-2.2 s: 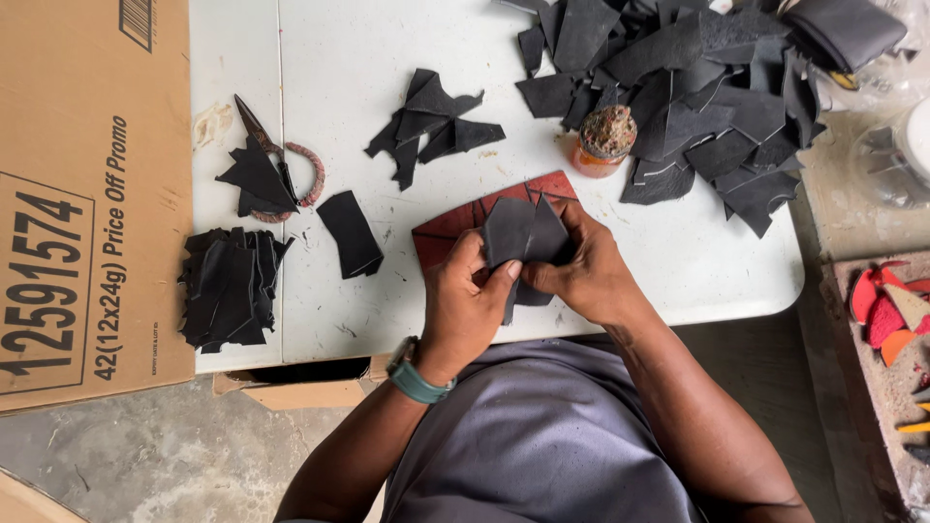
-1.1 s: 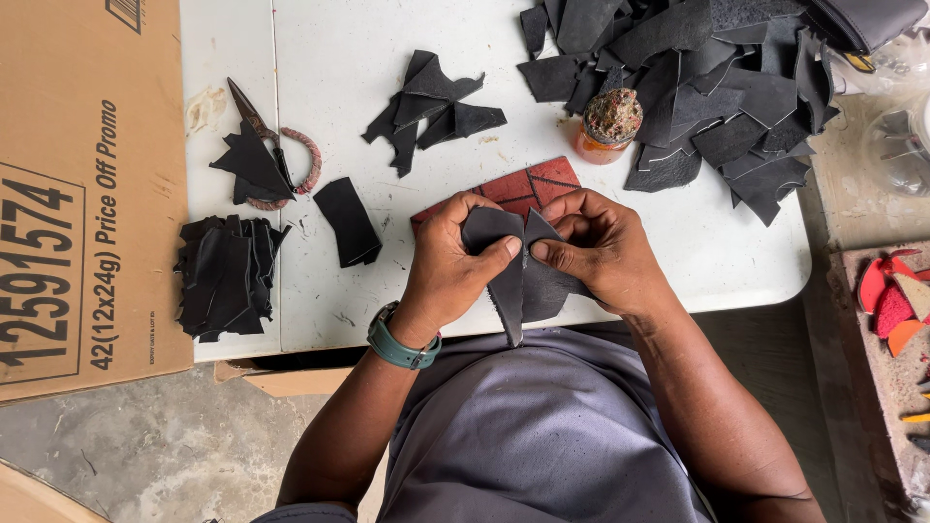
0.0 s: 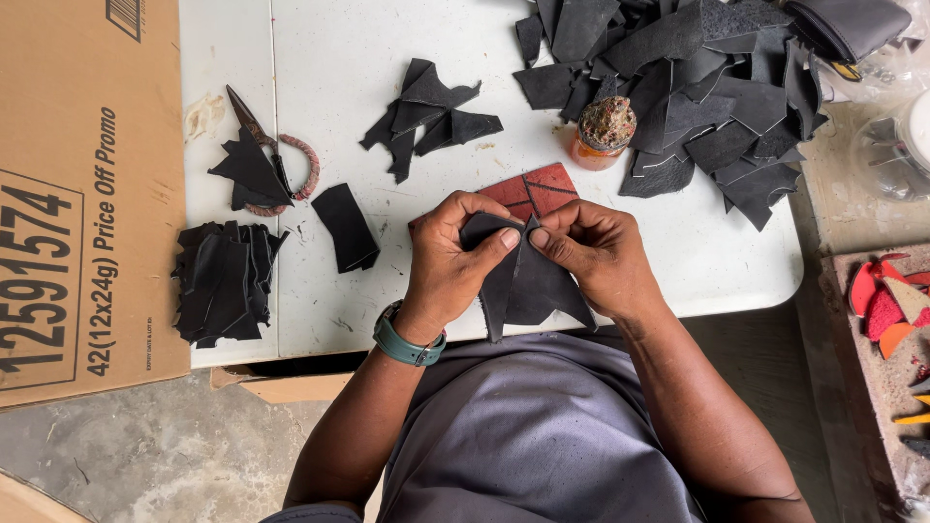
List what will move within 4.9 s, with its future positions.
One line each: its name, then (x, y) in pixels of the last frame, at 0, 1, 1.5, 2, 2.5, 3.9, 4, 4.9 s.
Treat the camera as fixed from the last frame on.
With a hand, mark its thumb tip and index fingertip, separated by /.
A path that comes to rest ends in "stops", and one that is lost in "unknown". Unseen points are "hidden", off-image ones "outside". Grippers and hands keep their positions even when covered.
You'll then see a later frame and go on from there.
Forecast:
pointed black leather panel: (526, 273) (510, 229) (502, 218) (496, 213) (498, 210) (506, 223) (497, 213) (372, 228)
left hand: (512, 232)/(505, 216) (500, 196)/(495, 177) (500, 239)/(494, 194) (496, 238)/(490, 192) (496, 233)/(487, 188) (500, 233)/(473, 175) (499, 233)/(473, 178) (331, 199)/(315, 157)
right hand: (539, 239)/(540, 234) (521, 250)/(528, 205) (505, 263)/(510, 215) (506, 262)/(506, 216) (503, 256)/(505, 208) (516, 253)/(519, 210) (514, 259)/(512, 229) (543, 273)/(552, 271)

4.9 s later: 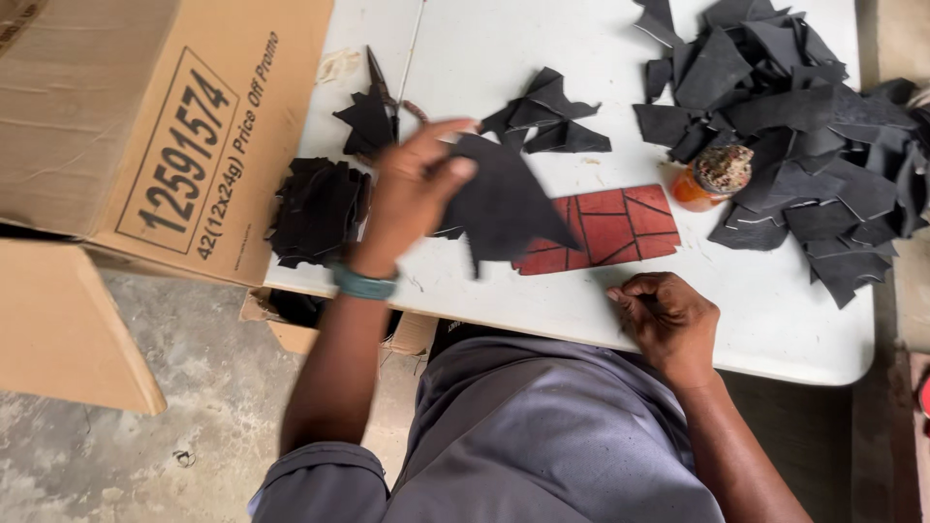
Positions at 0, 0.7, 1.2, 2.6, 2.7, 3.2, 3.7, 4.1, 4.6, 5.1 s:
pointed black leather panel: (503, 200) (324, 221) stops
rectangular black leather pair: (449, 225) (449, 225) (449, 225) (612, 235) (607, 235) (586, 249) (585, 234) (577, 228) stops
left hand: (471, 166)/(473, 126) (306, 150)/(293, 122) (441, 210)/(426, 178) (589, 196)/(588, 170) (577, 197)/(574, 173) (557, 245)/(560, 212) (558, 241)/(555, 205) (552, 240)/(547, 211) (550, 236)/(536, 197) (551, 232)/(542, 197)
right hand: (620, 296)/(631, 297) (585, 277)/(595, 244) (593, 273)/(600, 248) (629, 245)/(615, 236) (624, 248)/(620, 242) (616, 262)/(623, 257) (630, 244)/(632, 237) (629, 242)/(631, 236) (602, 263)/(619, 232) (598, 254)/(612, 227)

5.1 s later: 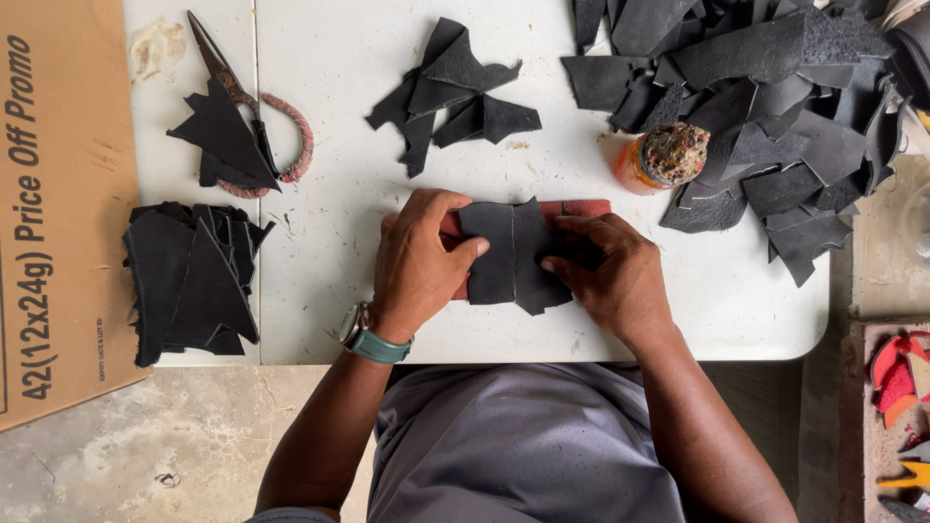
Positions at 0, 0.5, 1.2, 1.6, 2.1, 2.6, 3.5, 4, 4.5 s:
rectangular black leather pair: (513, 254) (555, 228) (571, 256) (568, 255) (574, 283) (571, 273) (568, 330) (557, 299) (556, 297)
left hand: (484, 243)/(464, 201) (539, 292)/(549, 253) (563, 336)/(564, 295) (567, 335)/(562, 297) (564, 343)/(571, 303) (565, 332)/(563, 291) (570, 336)/(572, 324) (558, 327)/(557, 286) (560, 320)/(548, 287)
right hand: (545, 264)/(558, 223) (571, 292)/(568, 263) (590, 341)/(585, 301) (587, 337)/(589, 291) (587, 346)/(583, 301) (584, 329)/(597, 303) (611, 344)/(622, 330) (588, 328)/(595, 304) (580, 323)/(596, 302)

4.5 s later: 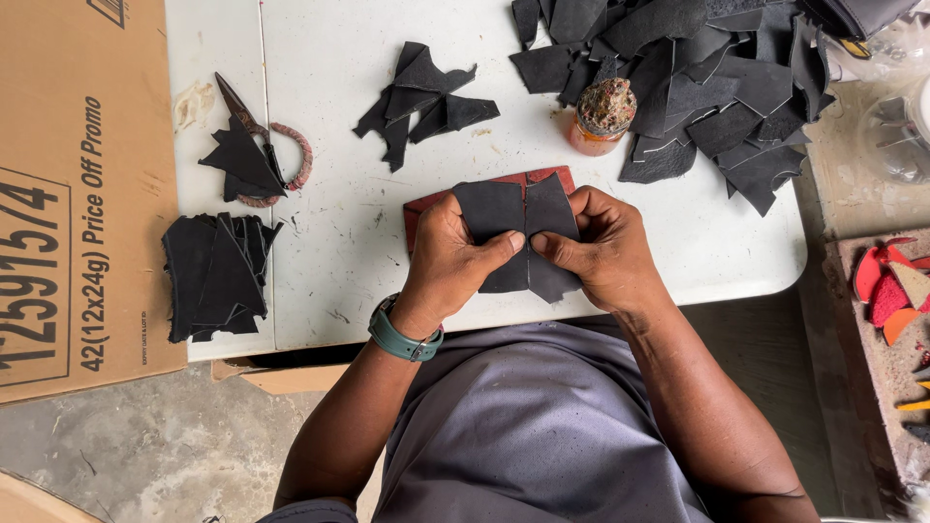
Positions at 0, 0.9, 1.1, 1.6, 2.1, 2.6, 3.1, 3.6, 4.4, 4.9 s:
rectangular black leather pair: (522, 234) (528, 255) (526, 256) (528, 258) (529, 254) (544, 249) (542, 254) (541, 229) (541, 238) (525, 215)
left hand: (516, 238)/(502, 211) (519, 236)/(514, 204) (520, 223)/(521, 202) (521, 222)/(519, 202) (529, 219)/(533, 209) (529, 231)/(536, 221) (534, 235)/(534, 197) (527, 224)/(525, 190) (532, 248)/(530, 205) (520, 227)/(519, 196)
right hand: (537, 241)/(548, 222) (542, 249)/(547, 222) (553, 224)/(560, 215) (551, 225)/(561, 219) (549, 216)/(552, 212) (567, 209)/(572, 208) (563, 238)/(567, 231) (560, 230)/(562, 217) (554, 249)/(556, 225) (544, 250)/(546, 230)

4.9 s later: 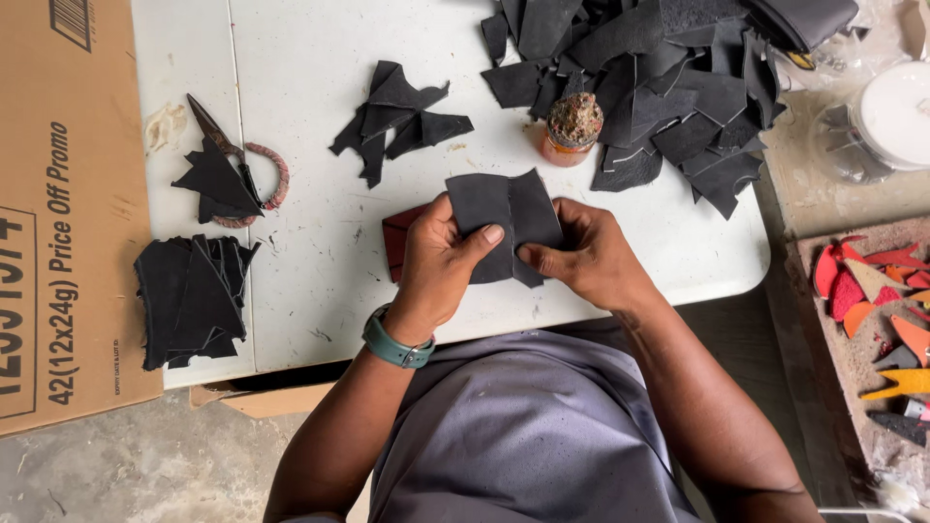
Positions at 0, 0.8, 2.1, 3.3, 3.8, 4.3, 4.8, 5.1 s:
rectangular black leather pair: (507, 222) (478, 195) (471, 187) (468, 207) (463, 202) (464, 206) (473, 204) (465, 202)
left hand: (502, 235)/(501, 204) (473, 230)/(427, 161) (469, 227)/(454, 176) (466, 246)/(456, 207) (465, 236)/(456, 200) stops
right hand: (526, 257)/(528, 237) (492, 282)/(497, 230) (478, 256)/(471, 202) (478, 237)/(472, 192) (471, 218)/(464, 164) (477, 234)/(465, 191) (496, 252)/(482, 211) (477, 228)/(470, 186)

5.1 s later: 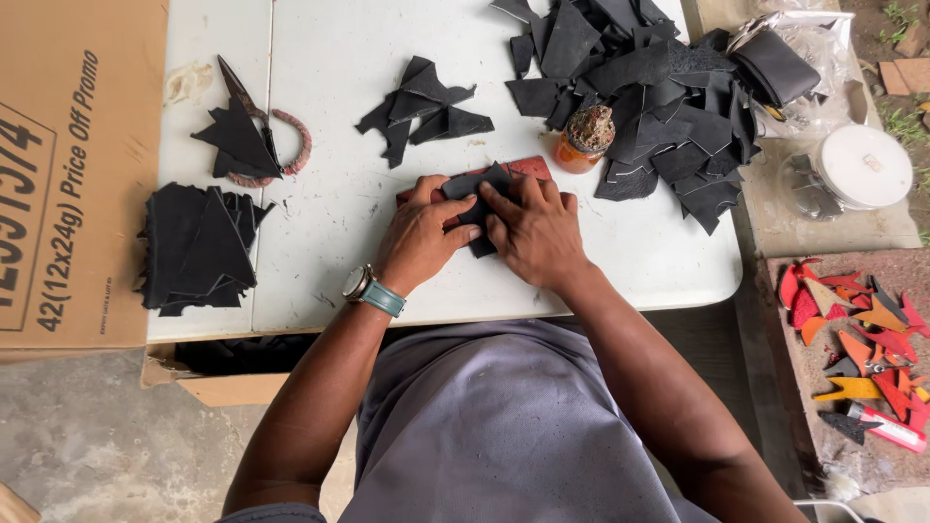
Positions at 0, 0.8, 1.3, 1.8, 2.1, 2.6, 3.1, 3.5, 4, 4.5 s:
rectangular black leather pair: (481, 202) (544, 205) (542, 211) (320, 220) (182, 240) (202, 237) stops
bunch of jagged black leather scraps: (424, 92) (424, 92) (424, 92) (424, 92) (424, 92) (424, 92) (424, 92) (439, 75) (419, 69) (418, 68)
left hand: (477, 233)/(472, 198) (514, 203)/(510, 169) (522, 218)/(524, 189) (327, 214)/(312, 196) (191, 231)/(144, 204) (330, 160)/(296, 130) (429, 98)/(405, 97) (422, 100)/(396, 72) (400, 94)/(390, 66) (398, 88)/(400, 73)
right hand: (491, 224)/(487, 187) (545, 222)/(553, 188) (538, 222)/(545, 208) (535, 217)/(544, 190) (536, 214)/(543, 196) (528, 232)/(529, 196) (530, 232)/(530, 199) (527, 231)/(527, 195) (519, 230)/(519, 191) (412, 166)/(420, 113)

